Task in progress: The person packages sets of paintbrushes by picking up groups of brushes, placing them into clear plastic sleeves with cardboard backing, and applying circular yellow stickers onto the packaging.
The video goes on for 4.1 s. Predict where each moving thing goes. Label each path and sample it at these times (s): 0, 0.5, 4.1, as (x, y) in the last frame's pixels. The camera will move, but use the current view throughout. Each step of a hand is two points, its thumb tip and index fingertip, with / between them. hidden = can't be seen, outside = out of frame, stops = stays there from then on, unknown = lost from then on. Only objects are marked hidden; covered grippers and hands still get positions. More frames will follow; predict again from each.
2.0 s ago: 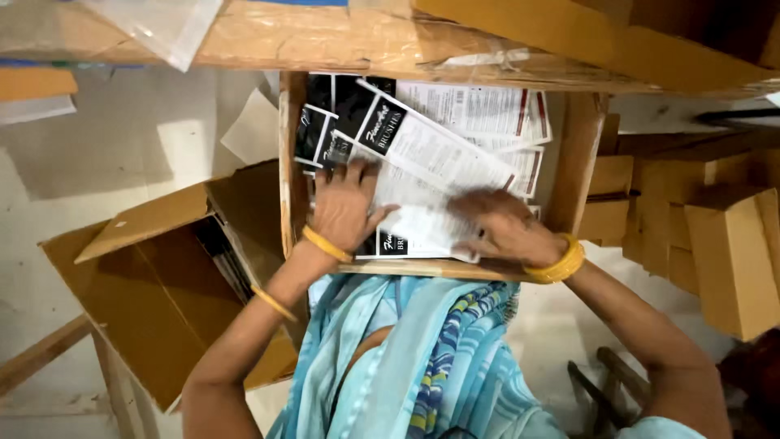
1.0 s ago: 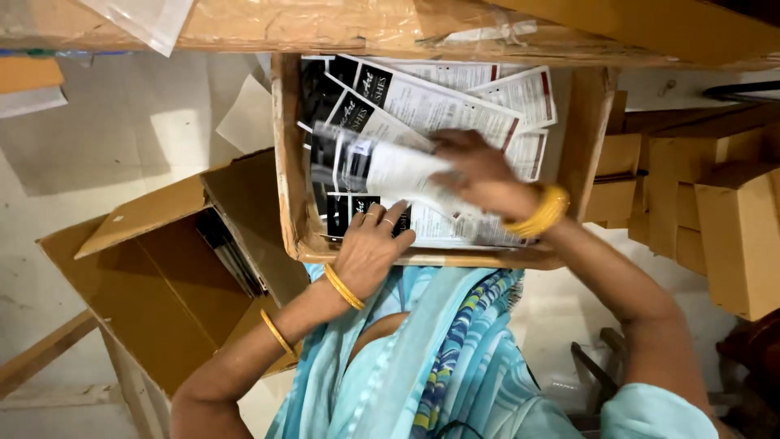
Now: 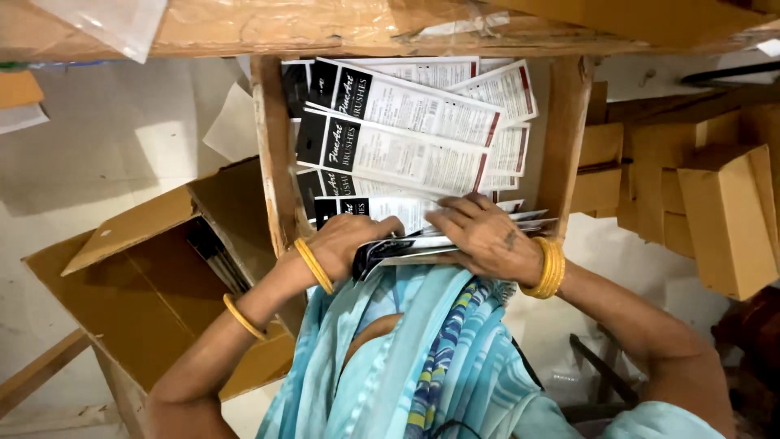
stack of paintbrush packs: (439, 244) (561, 128) outside
left hand: (380, 262)/(399, 236) (403, 32)/outside outside
right hand: (457, 259)/(428, 211) (529, 225)/(516, 185) (408, 188)/(369, 162)

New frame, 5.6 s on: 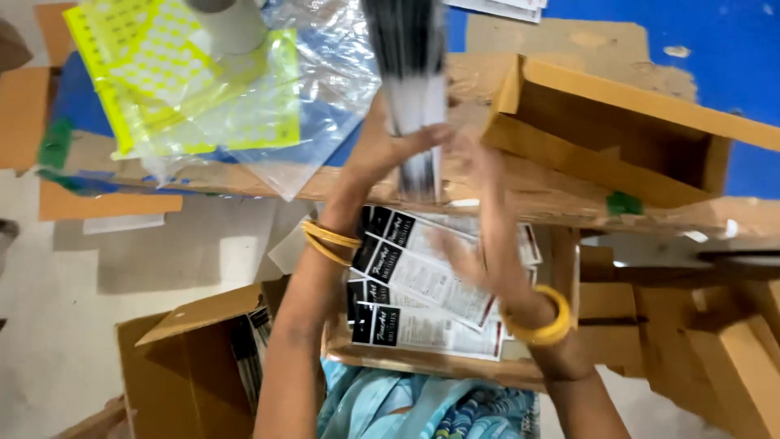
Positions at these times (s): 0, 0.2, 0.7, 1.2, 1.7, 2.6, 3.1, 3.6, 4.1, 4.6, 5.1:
stack of paintbrush packs: (412, 85) (385, 76) (382, 74) (387, 92) (358, 73) (410, 102) (419, 91) (414, 89) (419, 98) (416, 94) (421, 81)
left hand: (448, 138)/(433, 79) (433, 125)/(427, 80) (422, 120)/(424, 57) (409, 121)/(418, 52) (356, 125)/(403, 52) (421, 109)/(416, 72) (406, 112)/(411, 68) (399, 97)/(408, 66) (406, 126)/(406, 93) (430, 115)/(409, 70) (426, 113)/(410, 66)
right hand: (422, 239)/(442, 163) (482, 259)/(499, 189) (510, 253)/(540, 209) (574, 160)/(601, 126) (372, 165)/(400, 116) (443, 143)/(460, 98) (439, 142)/(445, 111) (445, 141)/(447, 111) (451, 134)/(448, 105) (439, 144)/(448, 107) (433, 147)/(438, 122)

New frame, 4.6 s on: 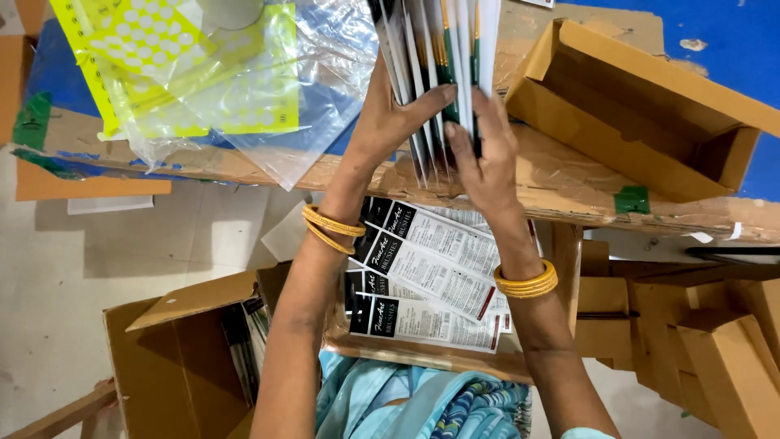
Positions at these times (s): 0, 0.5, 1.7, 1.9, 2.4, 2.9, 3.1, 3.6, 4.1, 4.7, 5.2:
stack of paintbrush packs: (436, 67) (439, 54) (445, 62) (455, 61) (459, 48) (396, 60) (407, 68) (416, 63) (419, 51) (566, 69) (531, 112)
narrow brown cardboard box: (636, 112) (636, 112) (636, 112) (636, 112) (636, 112) (636, 112) (636, 112) (636, 112) (636, 112) (636, 112) (604, 107)
left hand: (449, 91)/(430, 41) (445, 88)/(430, 38) (385, 68)/(422, 43) (437, 94)/(433, 53) (465, 323)/(458, 243) (444, 114)/(411, 43) (449, 122)/(432, 53) (450, 125)/(422, 54) (441, 140)/(397, 35) (477, 68)/(477, 14) (475, 92)/(470, 57)
right hand: (457, 122)/(469, 83) (450, 125)/(456, 99) (448, 122)/(455, 94) (438, 133)/(459, 91) (438, 124)/(456, 92) (433, 156)/(450, 131) (445, 140)/(469, 105) (442, 140)/(454, 103) (425, 149)/(439, 106) (513, 139)/(556, 96) (593, 128)/(586, 89)

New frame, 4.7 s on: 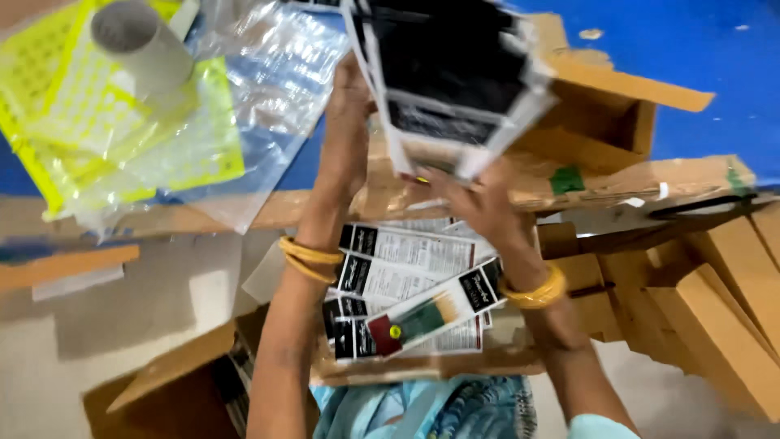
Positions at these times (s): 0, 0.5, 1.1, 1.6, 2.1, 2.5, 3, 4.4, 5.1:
stack of paintbrush packs: (445, 91) (441, 129) (463, 127) (405, 151) (337, 153) stops
narrow brown cardboard box: (585, 122) (507, 112) (492, 120) (461, 158) (391, 149) stops
roll of clear tape: (140, 49) (140, 49) (140, 49) (140, 49) (134, 59) (328, 28) (364, 17) stops
plastic bag of yellow sticker sheets: (122, 128) (122, 128) (122, 128) (122, 128) (122, 128) (122, 128) (143, 146) outside outside
loose yellow sticker sheets: hidden hidden hidden hidden hidden hidden hidden (143, 152) (146, 1)
left hand: (387, 99)/(377, 53) (400, 117)/(388, 88) (382, 128)/(372, 109) (321, 165)/(311, 149) (123, 151)/(67, 137) (161, 178)/(115, 170) (49, 128)/(44, 143) outside outside
right hand: (429, 156)/(455, 112) (503, 132)/(487, 99) (529, 143)/(538, 140) (438, 178)/(426, 158) (154, 103)/(123, 62) (291, 20)/(284, 0) (172, 141)/(148, 119) (145, 139)/(146, 88) outside

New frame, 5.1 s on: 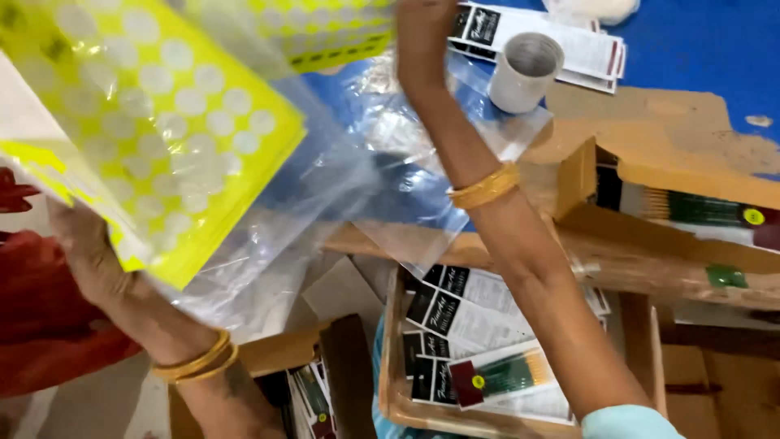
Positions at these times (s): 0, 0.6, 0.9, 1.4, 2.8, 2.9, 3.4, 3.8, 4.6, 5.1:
plastic bag of yellow sticker sheets: (158, 134) (321, 148) (341, 187) (353, 190) (314, 147) stops
loose yellow sticker sheets: (329, 30) (428, 108) (333, 124) (333, 132) (366, 146) (356, 153) (432, 144) stops
small metal blade: hidden hidden hidden hidden (294, 302) (294, 302) (303, 302) (452, 288) outside hidden
left hand: (149, 212)/(122, 172) (308, 159)/(268, 136) (287, 143)/(273, 140) (296, 137)/(314, 148) (303, 206)/(274, 189) (310, 207)/(287, 189) (318, 204)/(285, 186) (390, 173)/(368, 136) (430, 202)/(417, 168) (418, 189)/(406, 160)
right hand: outside (520, 28)/(528, 9) (375, 112)/(391, 79) (355, 132)/(381, 103) (373, 143)/(366, 128) (343, 173)/(333, 159) (303, 322)/(292, 309) (481, 298)/(472, 284) outside (529, 259)/(523, 226)

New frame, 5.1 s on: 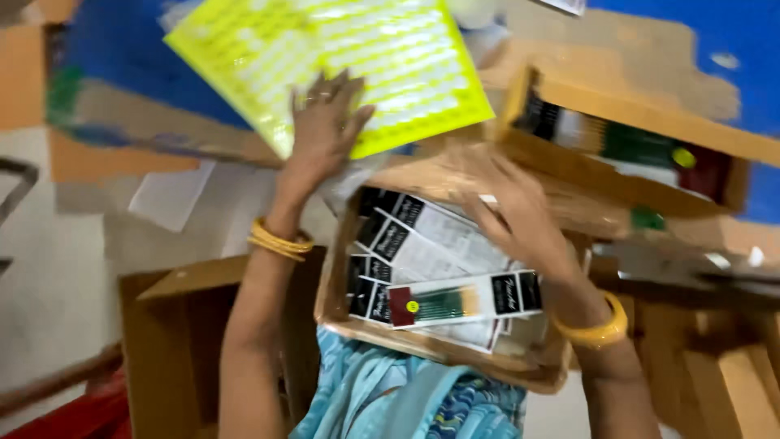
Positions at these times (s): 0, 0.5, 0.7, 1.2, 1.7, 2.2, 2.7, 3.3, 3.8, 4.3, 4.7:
plastic bag of yellow sticker sheets: (250, 61) (250, 61) (250, 61) (250, 61) (250, 61) (250, 61) (308, 66) (254, 50) (269, 61) (279, 57) (299, 57)
loose yellow sticker sheets: (396, 73) (393, 60) (394, 50) (507, 19) (394, 102) (460, 125) (501, 254) (428, 213) (503, 111) (382, 193) (449, 195)
left hand: (370, 113)/(359, 80) (342, 42)/(314, 43) (374, 43)/(365, 34) (305, 45)/(317, 42) (328, 109)/(351, 86) (388, 183)/(389, 149) (319, 127)/(324, 113) (200, 103)/(180, 81) (199, 120)/(200, 120) (262, 139)/(273, 93) (311, 145)/(292, 71)
right hand: (465, 190)/(465, 154) (375, 88)/(412, 28) (399, 54)/(432, 16) (555, 44)/(562, 25) (435, 102)/(430, 89) (499, 166)/(493, 143) (536, 247)/(531, 214) (469, 210)/(458, 180) (474, 31)/(421, 12) (408, 170)/(402, 157) (451, 165)/(439, 151)

